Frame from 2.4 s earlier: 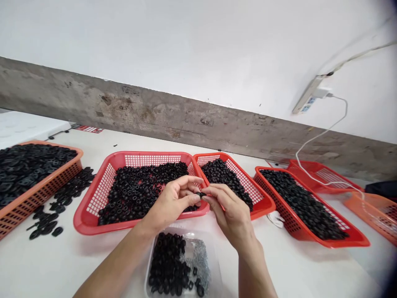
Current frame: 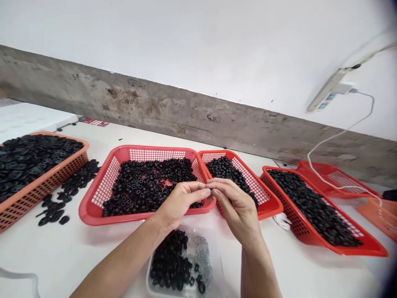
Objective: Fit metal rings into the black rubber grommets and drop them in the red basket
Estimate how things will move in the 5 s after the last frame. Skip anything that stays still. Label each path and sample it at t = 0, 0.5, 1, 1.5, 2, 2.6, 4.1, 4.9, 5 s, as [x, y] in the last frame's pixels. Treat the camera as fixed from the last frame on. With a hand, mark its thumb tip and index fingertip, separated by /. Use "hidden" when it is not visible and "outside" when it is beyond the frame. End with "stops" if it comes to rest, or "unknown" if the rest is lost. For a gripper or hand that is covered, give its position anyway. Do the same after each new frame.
right hand: [216, 189]/[204, 187] [201, 192]/[201, 178] [205, 190]/[205, 178] [204, 190]/[203, 178] [202, 191]/[203, 179] [214, 185]/[207, 184] [216, 186]/[209, 182] [213, 186]/[206, 182] [213, 187]/[205, 182]

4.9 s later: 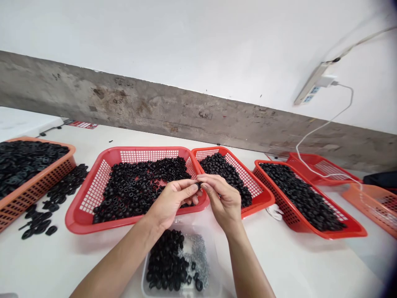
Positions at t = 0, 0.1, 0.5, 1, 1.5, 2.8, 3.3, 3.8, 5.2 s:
right hand: [205, 184]/[197, 181] [205, 185]/[196, 181] [204, 186]/[195, 180] [197, 188]/[195, 177] [196, 187]/[198, 177] [206, 185]/[198, 182] stops

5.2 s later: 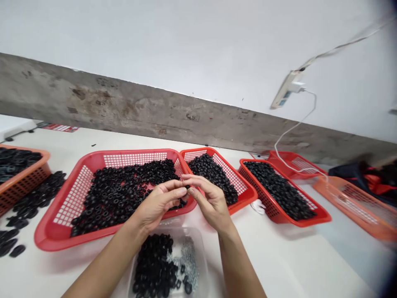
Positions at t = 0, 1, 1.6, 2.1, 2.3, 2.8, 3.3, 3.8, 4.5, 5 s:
left hand: [188, 190]/[190, 186] [188, 187]/[190, 183] [190, 190]/[190, 190] [188, 186]/[190, 192] [190, 187]/[192, 191] [188, 184]/[190, 191] [189, 188]/[192, 191] [190, 191]/[193, 193] [189, 188]/[192, 192] [188, 187]/[189, 194]
right hand: [190, 188]/[181, 184] [196, 183]/[192, 182] [190, 188]/[187, 185] [194, 189]/[183, 184] [192, 189]/[184, 187] [180, 193]/[179, 178] [184, 190]/[184, 180] [183, 193]/[181, 183] [190, 192]/[182, 182] [181, 194]/[179, 179]

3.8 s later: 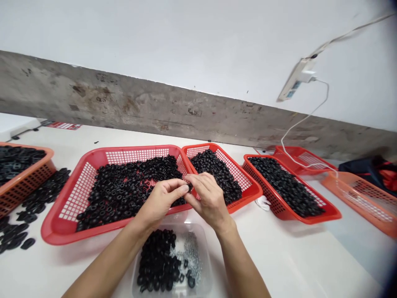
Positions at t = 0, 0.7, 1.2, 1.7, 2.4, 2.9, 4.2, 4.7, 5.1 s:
right hand: [185, 189]/[183, 180] [192, 188]/[184, 179] [183, 191]/[181, 176] [186, 187]/[185, 178] [186, 189]/[183, 179] [194, 186]/[185, 181] [188, 189]/[186, 180] [186, 192]/[184, 175] [192, 185]/[183, 178]

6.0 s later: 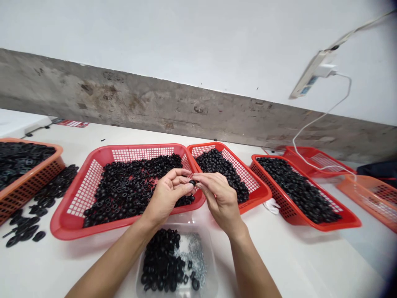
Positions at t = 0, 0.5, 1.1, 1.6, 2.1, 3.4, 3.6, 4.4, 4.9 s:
black rubber grommet: [193, 183] [191, 183] [195, 184] hidden hidden [202, 191] stops
left hand: [196, 184]/[191, 174] [196, 184]/[191, 174] [196, 183]/[195, 176] [197, 185]/[201, 185] [199, 185]/[202, 185] [203, 189]/[206, 197] stops
right hand: [201, 184]/[191, 179] [198, 184]/[188, 178] [195, 188]/[191, 176] [191, 189]/[190, 176] [192, 188]/[191, 179] [196, 194]/[194, 182] [195, 194]/[192, 183] [196, 195]/[194, 184] [195, 196]/[192, 187]

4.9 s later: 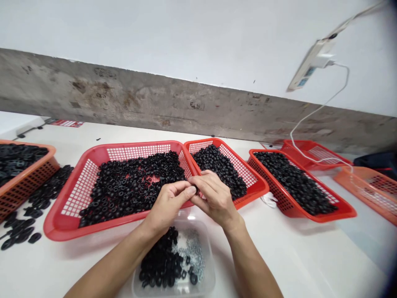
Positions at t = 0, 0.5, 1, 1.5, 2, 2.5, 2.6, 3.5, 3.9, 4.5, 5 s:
black rubber grommet: [197, 190] [197, 189] [196, 191] [194, 188] [194, 187] [195, 186] [194, 186] [198, 188] [197, 186] [190, 184] [195, 184]
left hand: [198, 187]/[204, 193] [197, 183]/[199, 197] [199, 186]/[206, 187] [195, 186]/[198, 188] [195, 186]/[198, 188] [196, 184]/[201, 187] [196, 185]/[202, 189] [198, 186]/[204, 190] [197, 186]/[202, 188] [191, 181]/[195, 185] [195, 184]/[200, 190]
right hand: [190, 192]/[186, 183] [191, 190]/[190, 180] [191, 194]/[188, 182] [187, 188]/[185, 176] [186, 189]/[185, 176] [189, 187]/[188, 175] [190, 187]/[188, 177] [193, 191]/[189, 179] [201, 183]/[191, 182] [185, 193]/[185, 173] [190, 186]/[191, 177]

